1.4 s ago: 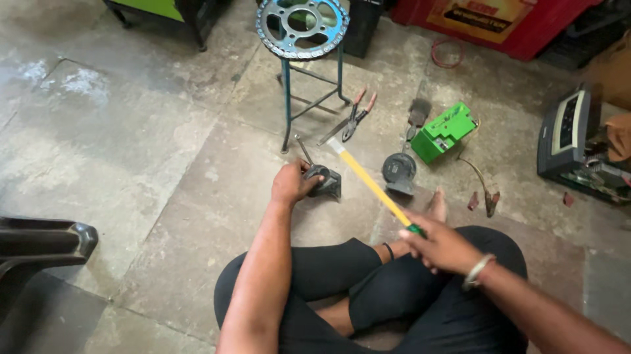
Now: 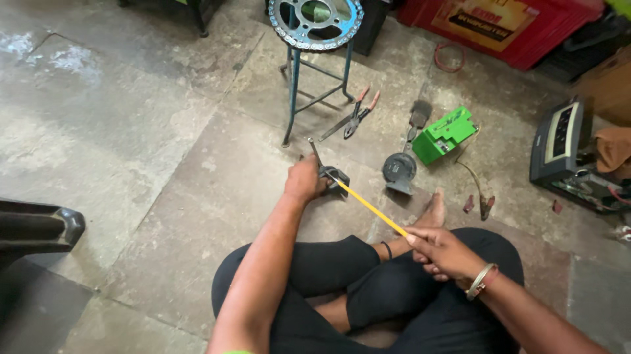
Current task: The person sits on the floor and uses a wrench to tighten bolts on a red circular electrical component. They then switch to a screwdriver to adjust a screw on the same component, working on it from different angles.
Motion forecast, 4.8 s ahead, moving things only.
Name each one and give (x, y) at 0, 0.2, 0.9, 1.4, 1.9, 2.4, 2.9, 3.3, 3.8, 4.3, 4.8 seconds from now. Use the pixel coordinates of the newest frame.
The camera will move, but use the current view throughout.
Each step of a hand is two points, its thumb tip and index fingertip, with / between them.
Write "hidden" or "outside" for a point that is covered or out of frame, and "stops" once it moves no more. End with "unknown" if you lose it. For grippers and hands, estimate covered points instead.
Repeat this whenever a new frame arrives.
long yellow screwdriver with green handle: (380, 214) (376, 212) (376, 201) (373, 198) (378, 197) (378, 192) (373, 191) (370, 190) (367, 200) (384, 204) (373, 191)
black horn with metal bracket: (333, 181) (333, 179) (328, 176) (324, 180) (322, 182) (313, 188) (310, 201) (314, 200) (315, 200) (315, 202) (318, 212)
small metal wrench: (315, 153) (311, 152) (312, 146) (306, 152) (306, 150) (301, 147) (302, 151) (302, 152) (305, 156) (306, 161) (319, 162)
left hand: (329, 180)/(316, 164) (328, 178)/(313, 163) (324, 175)/(309, 156) (326, 175)/(308, 163) (322, 175)/(305, 162) (308, 178)/(299, 173) (309, 184)/(302, 179) (309, 182)/(300, 179) (316, 188)/(301, 177) (317, 192)/(303, 182) (319, 191)/(311, 186)
right hand: (411, 239)/(400, 231) (407, 246)/(400, 235) (398, 218)/(398, 210) (394, 203)/(397, 198) stops

